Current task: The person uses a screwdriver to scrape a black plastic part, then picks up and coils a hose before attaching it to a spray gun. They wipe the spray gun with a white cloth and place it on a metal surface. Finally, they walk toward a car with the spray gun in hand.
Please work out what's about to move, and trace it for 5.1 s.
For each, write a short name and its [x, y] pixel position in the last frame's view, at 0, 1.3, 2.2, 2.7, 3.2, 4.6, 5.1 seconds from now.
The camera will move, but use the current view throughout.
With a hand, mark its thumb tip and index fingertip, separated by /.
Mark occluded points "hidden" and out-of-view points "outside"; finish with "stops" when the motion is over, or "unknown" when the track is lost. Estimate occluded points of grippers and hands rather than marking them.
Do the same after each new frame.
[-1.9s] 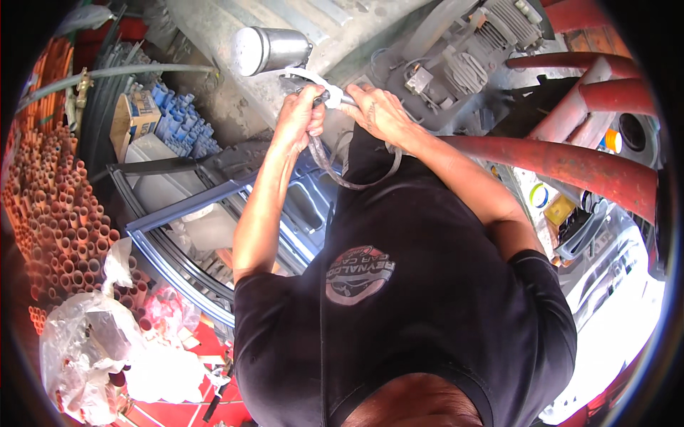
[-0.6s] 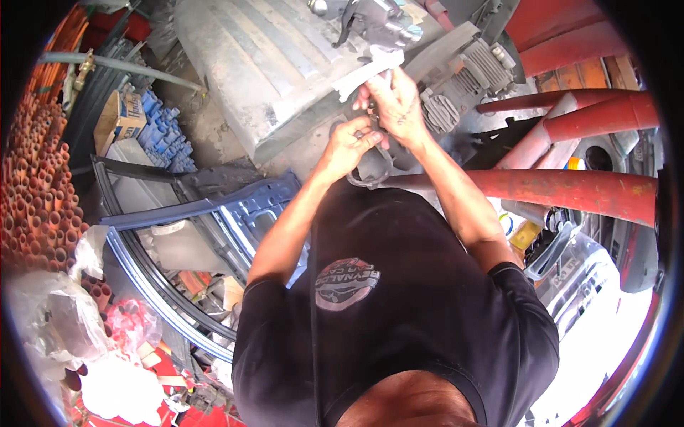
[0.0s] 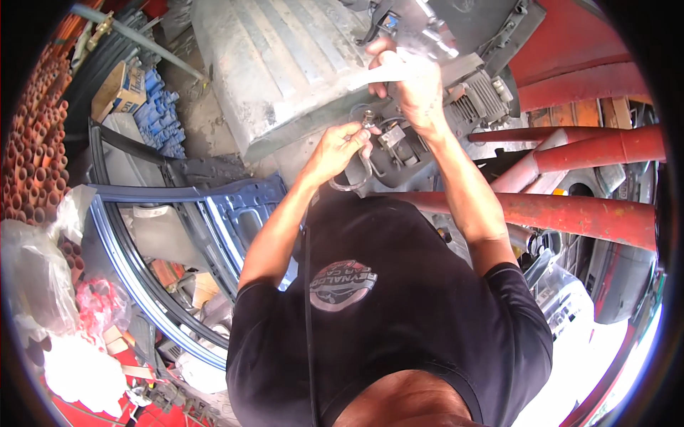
silver spray gun with paint cup: [415, 30] [385, 74] [386, 90] [376, 97] [380, 95] [381, 105] [382, 106]
gray air hose: [358, 181] [348, 203] [354, 198] [352, 199] [352, 198] [359, 197] [347, 206]
white cloth strip: [376, 74] [352, 107] [354, 122] [346, 130] [350, 128] [356, 136] [358, 139]
left hand: [370, 134]/[377, 136] [354, 153]/[368, 161] [360, 166]/[364, 171] [353, 174]/[359, 178] [363, 173]/[364, 177] [364, 178]/[364, 177] [373, 183]/[367, 178]
right hand: [377, 59]/[367, 62] [358, 106]/[356, 99] [357, 116]/[348, 114] [348, 124]/[337, 124] [352, 126]/[343, 123] [359, 137]/[350, 132] [359, 137]/[351, 131]

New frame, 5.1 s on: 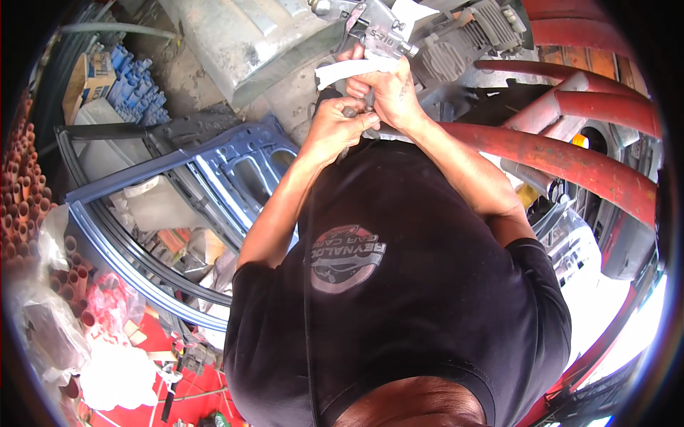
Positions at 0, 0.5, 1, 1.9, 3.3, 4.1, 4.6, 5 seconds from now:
silver spray gun with paint cup: [379, 29] [385, 33] [383, 37] [380, 37] [387, 38] [410, 34] [422, 27] [421, 7]
gray air hose: [347, 147] [359, 142] [351, 147] [354, 139] [357, 140] [359, 135] [357, 119] [357, 136]
white cloth strip: [353, 69] [357, 72] [355, 73] [353, 72] [361, 72] [390, 60] [398, 52] [397, 46]
left hand: [376, 119]/[369, 113] [371, 118]/[370, 116] [378, 117]/[371, 116] [366, 111]/[363, 115] [376, 117]/[376, 128] [374, 105]/[376, 101] [371, 93]/[373, 89] [377, 90]/[383, 87]
right hand: [354, 67]/[343, 61] [355, 72]/[346, 62] [355, 72]/[345, 64] [352, 73]/[346, 66] [360, 73]/[356, 66] [381, 75]/[378, 55] [377, 65]/[386, 48] [377, 61]/[385, 40]

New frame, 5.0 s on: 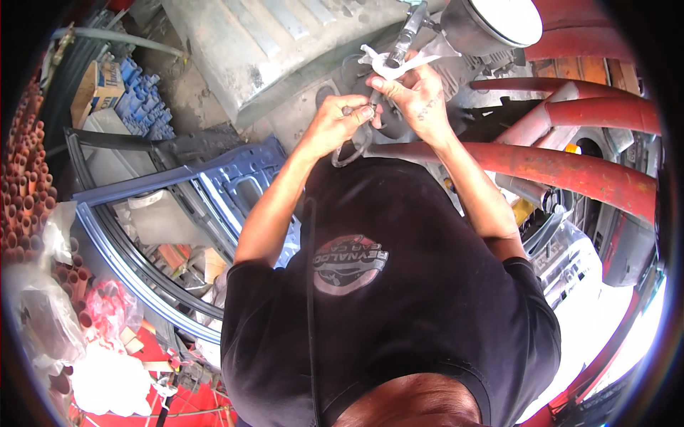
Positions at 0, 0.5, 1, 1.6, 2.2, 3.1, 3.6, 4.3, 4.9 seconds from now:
silver spray gun with paint cup: [411, 30] [410, 19] [401, 6] hidden hidden outside outside outside outside
gray air hose: [355, 155] [351, 160] [340, 128] [317, 39] [364, 17] [378, 54] [385, 79] [311, 87] [346, 56]
white cloth strip: [391, 68] [393, 51] [386, 40] hidden hidden outside outside outside outside
left hand: [373, 110]/[379, 107] [371, 97]/[380, 97] [359, 83]/[361, 74] [279, 93]/[282, 87] [313, 73]/[311, 70] outside outside outside outside
right hand: [373, 82]/[380, 62] [376, 66]/[383, 48] [363, 51]/[375, 31] outside outside [346, 7]/outside [343, 1]/[345, 1] [304, 27]/[302, 27] outside

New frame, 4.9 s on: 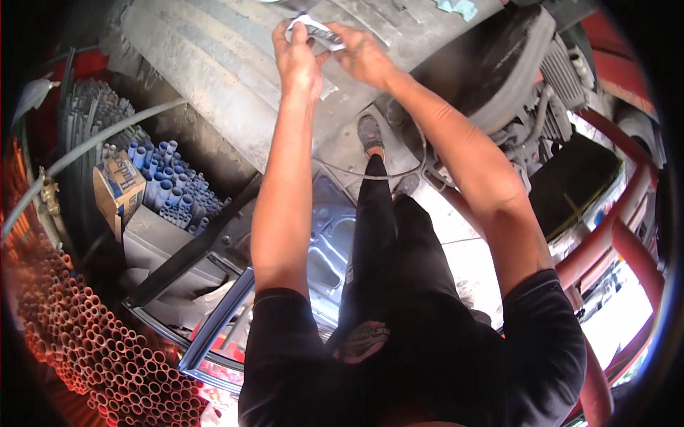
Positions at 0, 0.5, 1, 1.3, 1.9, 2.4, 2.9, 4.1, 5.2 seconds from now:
silver spray gun with paint cup: [300, 23] [314, 39] [322, 50] stops
gray air hose: [401, 174] [397, 167] [405, 156] stops
white cloth strip: [312, 27] [330, 46] [341, 59] [344, 57] [339, 64] [331, 69] [371, 105] [354, 103] [398, 40]
left hand: [301, 31]/[287, 25] [331, 127]/[330, 123] [330, 84]/[331, 82] [341, 61]/[344, 63] [338, 68]/[334, 66] [315, 82]/[310, 81] [374, 127]/[376, 126] [368, 104]/[370, 102] [356, 70]/[350, 70]
right hand: [340, 53]/[322, 27] [337, 54]/[332, 50] [359, 59]/[346, 49] [349, 52]/[347, 52] [349, 60]/[346, 53] [361, 56]/[360, 52] [361, 94]/[359, 95] [373, 106]/[371, 104] [397, 46]/[402, 44]

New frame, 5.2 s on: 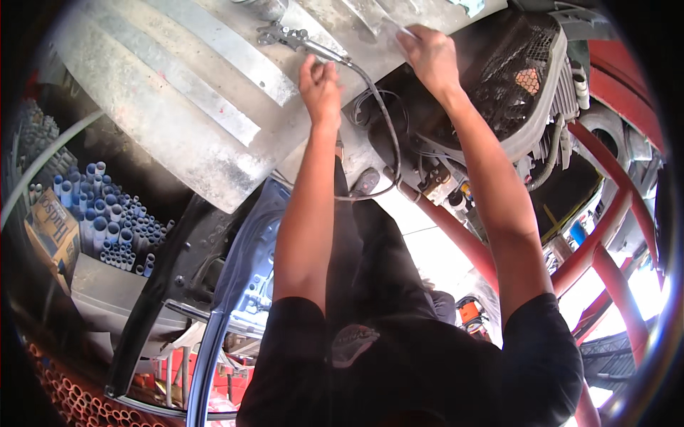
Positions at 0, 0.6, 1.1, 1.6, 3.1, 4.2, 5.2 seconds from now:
white cloth strip: [398, 30] [344, 54] [344, 67] [339, 62] [341, 78] [339, 46] [330, 66]
left hand: [331, 64]/[319, 61] [320, 60]/[304, 51] [345, 70]/[341, 66] [330, 73]/[336, 71] [335, 64]/[334, 66] [324, 52]/[332, 67] [330, 63]/[331, 68]
right hand: [396, 38]/[400, 36] [348, 63]/[340, 51] [354, 61]/[345, 54] [350, 35]/[354, 35] [354, 65]/[347, 76] [348, 30]/[343, 31] [333, 98]/[327, 86]

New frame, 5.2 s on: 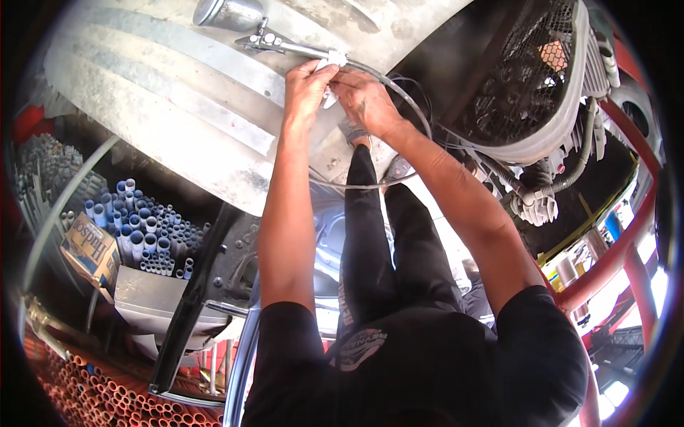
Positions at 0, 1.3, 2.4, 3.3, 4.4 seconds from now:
white cloth strip: [333, 66] [338, 47] [339, 43] [333, 45] [337, 51]
left hand: [332, 63]/[335, 68] [333, 69]/[332, 76] [336, 52]/[334, 44] [331, 62]/[318, 37] [330, 60]/[330, 46]
right hand: [342, 100]/[333, 88] [334, 37]/[334, 42] [354, 39]/[325, 25] [336, 43]/[335, 40] [340, 55]/[334, 43]

